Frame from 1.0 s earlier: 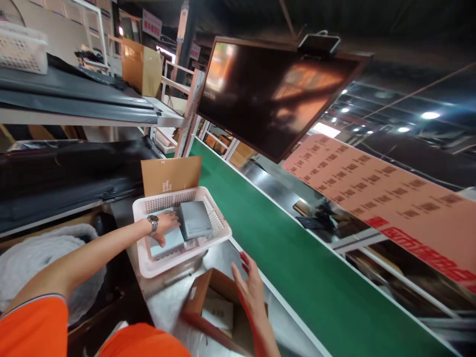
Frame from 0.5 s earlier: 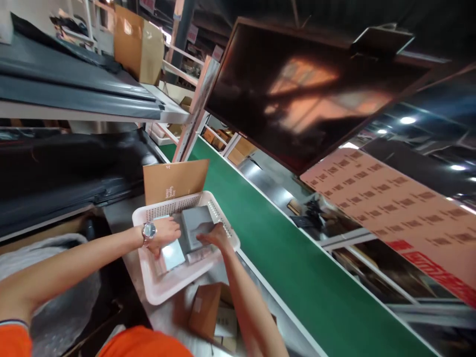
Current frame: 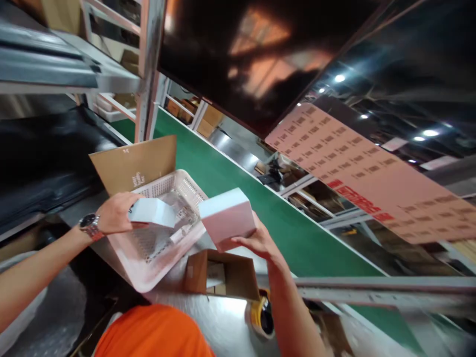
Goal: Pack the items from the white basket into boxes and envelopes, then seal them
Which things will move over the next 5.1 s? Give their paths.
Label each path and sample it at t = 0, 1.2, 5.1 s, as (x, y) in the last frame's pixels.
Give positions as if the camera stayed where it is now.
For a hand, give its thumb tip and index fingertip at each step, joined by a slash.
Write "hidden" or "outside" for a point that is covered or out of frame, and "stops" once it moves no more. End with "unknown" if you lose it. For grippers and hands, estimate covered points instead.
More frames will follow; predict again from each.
small light blue box: (152, 213) (244, 285) outside
brown cardboard shipping box: (222, 276) (225, 282) (249, 320)
left hand: (149, 223)/(145, 201) (235, 289)/(236, 260) (226, 287)/(230, 276)
right hand: (230, 237)/(239, 208) (223, 313)/(227, 305) (236, 283)/(232, 272)

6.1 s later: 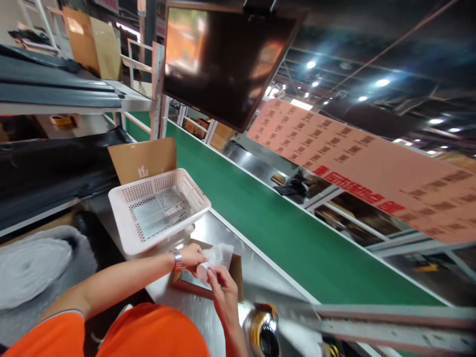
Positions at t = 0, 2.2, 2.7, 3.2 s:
left hand: (211, 260)/(206, 262) (197, 273)/(188, 249) (195, 257)/(195, 250) unknown
right hand: (208, 269)/(206, 274) (244, 273)/(234, 274) (236, 293)/(238, 285) unknown

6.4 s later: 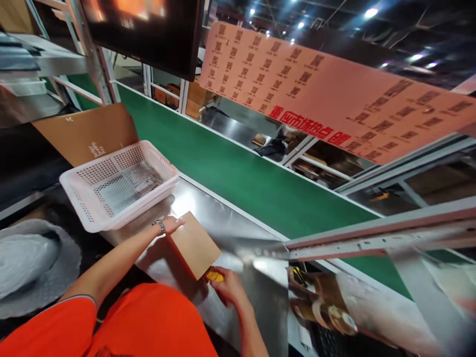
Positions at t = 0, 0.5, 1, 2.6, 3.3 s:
brown cardboard shipping box: (192, 246) (198, 254) (194, 245) (199, 247) (199, 247)
white shipping label: hidden hidden hidden (185, 239) (212, 320)
left hand: (184, 221)/(175, 231) (184, 229)/(175, 241) (174, 237)/(167, 242) (182, 255)/(185, 245) (212, 340)/(206, 330)

